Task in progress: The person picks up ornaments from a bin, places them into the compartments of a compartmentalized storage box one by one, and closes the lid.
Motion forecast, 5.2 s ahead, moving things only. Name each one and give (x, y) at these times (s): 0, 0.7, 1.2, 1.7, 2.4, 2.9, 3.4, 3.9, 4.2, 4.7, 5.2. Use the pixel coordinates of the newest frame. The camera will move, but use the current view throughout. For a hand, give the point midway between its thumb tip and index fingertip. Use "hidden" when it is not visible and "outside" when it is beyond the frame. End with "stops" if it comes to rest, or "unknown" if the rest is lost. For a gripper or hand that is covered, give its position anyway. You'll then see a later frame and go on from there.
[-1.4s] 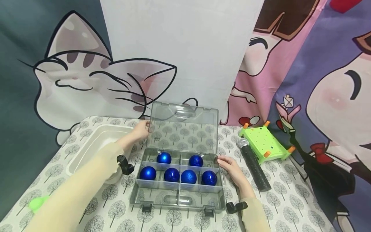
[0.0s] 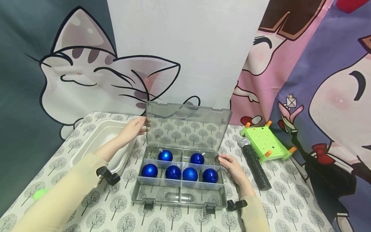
translucent gray compartment storage box: (182, 161) (182, 165) (182, 171) (182, 174) stops
left hand: (146, 120) (141, 126) (144, 133) (145, 140) (146, 145) (147, 147) (147, 146) (147, 144) (147, 145) (147, 147) (147, 149)

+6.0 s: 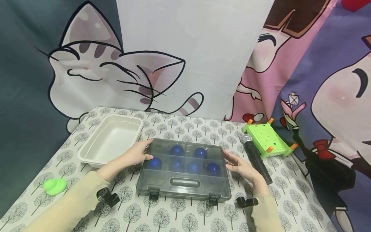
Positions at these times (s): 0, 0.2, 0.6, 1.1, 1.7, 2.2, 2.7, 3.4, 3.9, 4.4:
left hand: (152, 148) (152, 148) (155, 150) (158, 171) (152, 190) (152, 193) (152, 194) (154, 194) (154, 194) (157, 192)
right hand: (224, 159) (224, 159) (224, 155) (187, 163) (157, 189) stops

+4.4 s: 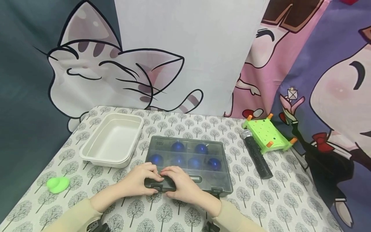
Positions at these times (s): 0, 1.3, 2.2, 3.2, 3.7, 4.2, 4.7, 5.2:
left hand: (159, 188) (160, 188) (169, 183) (211, 192) (211, 193) (213, 195) (214, 195) (216, 192)
right hand: (161, 185) (161, 186) (176, 179) (214, 175) stops

